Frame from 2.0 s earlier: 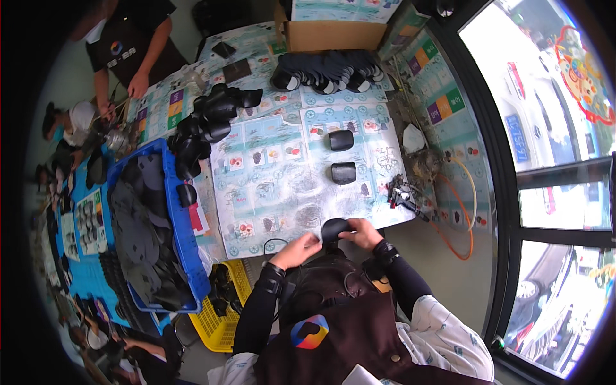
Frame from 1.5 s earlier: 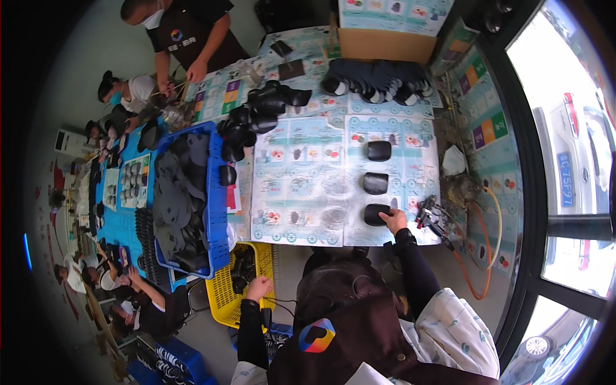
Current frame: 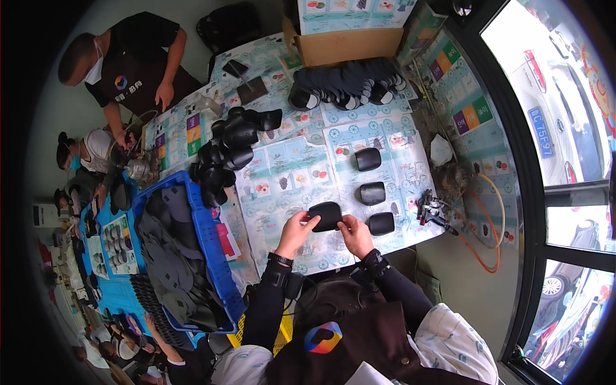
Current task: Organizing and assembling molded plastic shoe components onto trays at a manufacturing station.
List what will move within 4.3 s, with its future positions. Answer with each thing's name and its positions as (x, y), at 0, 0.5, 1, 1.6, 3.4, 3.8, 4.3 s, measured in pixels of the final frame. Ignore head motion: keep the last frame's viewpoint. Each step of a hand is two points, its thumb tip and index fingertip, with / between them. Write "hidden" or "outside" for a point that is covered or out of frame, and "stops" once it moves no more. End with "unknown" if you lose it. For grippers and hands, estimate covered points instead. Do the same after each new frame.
black molded toe cap: (324, 216) (335, 167) stops
black molded toe cap: hidden hidden hidden (251, 199) (381, 249) (379, 247) (375, 246)
left hand: (321, 216)/(312, 216) (330, 164)/(327, 170) (261, 176)/(246, 175) (248, 213)/(245, 210) (289, 168)/(288, 173) (290, 173)/(288, 176) (291, 178)/(281, 183)
right hand: (340, 222)/(342, 221) (412, 257)/(411, 255) (413, 257)/(411, 256) (388, 255)/(388, 249) (387, 253)/(386, 256) (385, 250)/(386, 253) (381, 249)/(380, 251)

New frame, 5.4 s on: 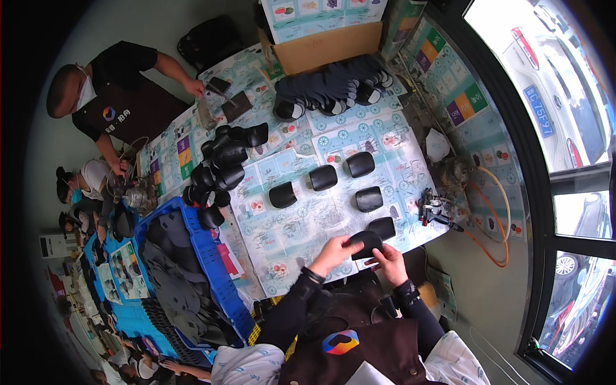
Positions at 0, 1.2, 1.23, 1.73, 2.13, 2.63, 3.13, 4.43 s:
black molded toe cap: (365, 244) (331, 212) stops
black molded toe cap: hidden (202, 199) (206, 200) (343, 253) (344, 245) (339, 248) stops
black molded toe cap: hidden hidden hidden (213, 215) (213, 215) (208, 217) (249, 226) (285, 232)
left hand: (355, 237)/(351, 239) (213, 190)/(216, 199) (217, 191)/(222, 199) (342, 254)/(340, 258) (351, 237)/(343, 245) (219, 211)/(206, 219) (245, 223)/(244, 224) (207, 215)/(205, 216)
right hand: (373, 249)/(370, 246) (381, 262)/(379, 265) (382, 263)/(381, 266) (352, 250)/(355, 250) (385, 252)/(386, 248) (385, 264)/(383, 263) (381, 264)/(380, 264) (377, 261)/(375, 260)

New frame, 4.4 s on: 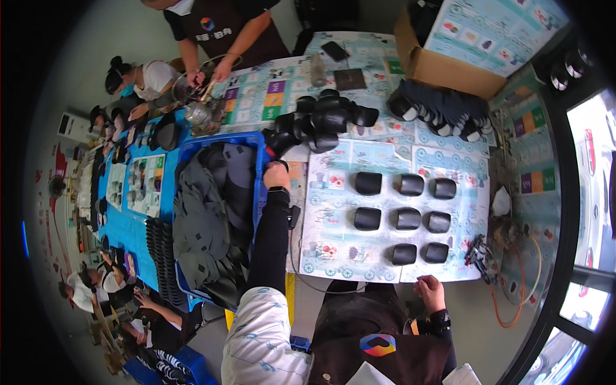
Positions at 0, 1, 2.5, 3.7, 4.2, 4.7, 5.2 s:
black molded toe cap: (278, 167) (362, 250) (367, 252) stops
left hand: (278, 164)/(275, 164) (358, 248)/(356, 253) (333, 180)/(322, 180) (322, 166)/(313, 161) (341, 130)/(338, 131) (338, 131)/(337, 130) (331, 127)/(327, 128)
right hand: (421, 279)/(419, 278) (398, 265)/(400, 260) (427, 296)/(424, 295) (423, 291)/(421, 291) (420, 320)/(417, 319) (416, 315)/(414, 314) (414, 316)/(414, 314)

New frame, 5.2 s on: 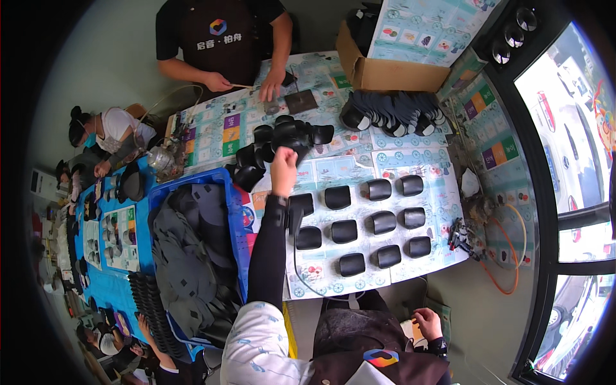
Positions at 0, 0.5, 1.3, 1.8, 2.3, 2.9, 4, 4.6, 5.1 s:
black molded toe cap: (291, 148) (357, 292) (312, 262) (312, 260) (313, 273) stops
left hand: (295, 151)/(291, 152) (351, 289)/(350, 281) (306, 258)/(302, 260) (306, 255)/(300, 256) (357, 332)/(350, 331) outside/(289, 379) outside outside outside
right hand: (416, 312)/(415, 310) (362, 298)/(371, 296) (448, 292)/(449, 291) (442, 306)/(443, 306) (414, 297)/(416, 296) (403, 284)/(405, 286) (320, 301)/(322, 297) (299, 289)/(300, 283) (283, 334)/(285, 325)

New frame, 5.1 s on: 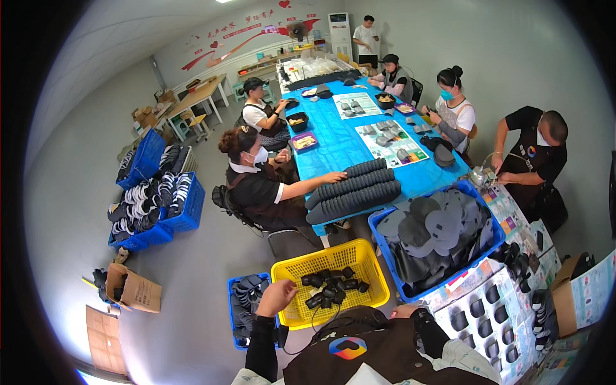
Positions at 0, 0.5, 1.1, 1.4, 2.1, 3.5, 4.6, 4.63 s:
left hand: (296, 288)/(293, 284) (323, 310)/(322, 307) (297, 286)/(295, 284) (283, 236)/(282, 229) (357, 293)/(363, 286) (291, 299)/(298, 295) (302, 303)/(308, 299) (302, 303)/(308, 299)
right hand: (390, 315)/(394, 315) (387, 306)/(386, 302) (381, 284)/(383, 279) (317, 305)/(318, 297) (345, 215)/(341, 219) (330, 249)/(330, 247) (341, 257)/(341, 254) (341, 257)/(341, 254)

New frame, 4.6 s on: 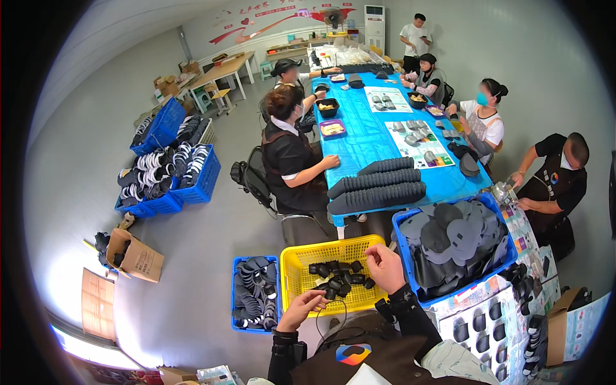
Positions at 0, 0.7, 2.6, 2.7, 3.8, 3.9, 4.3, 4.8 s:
right hand: (370, 254)/(370, 251) (368, 255)/(368, 251) (364, 258)/(364, 255) (364, 258)/(364, 255) (364, 261)/(363, 259) stops

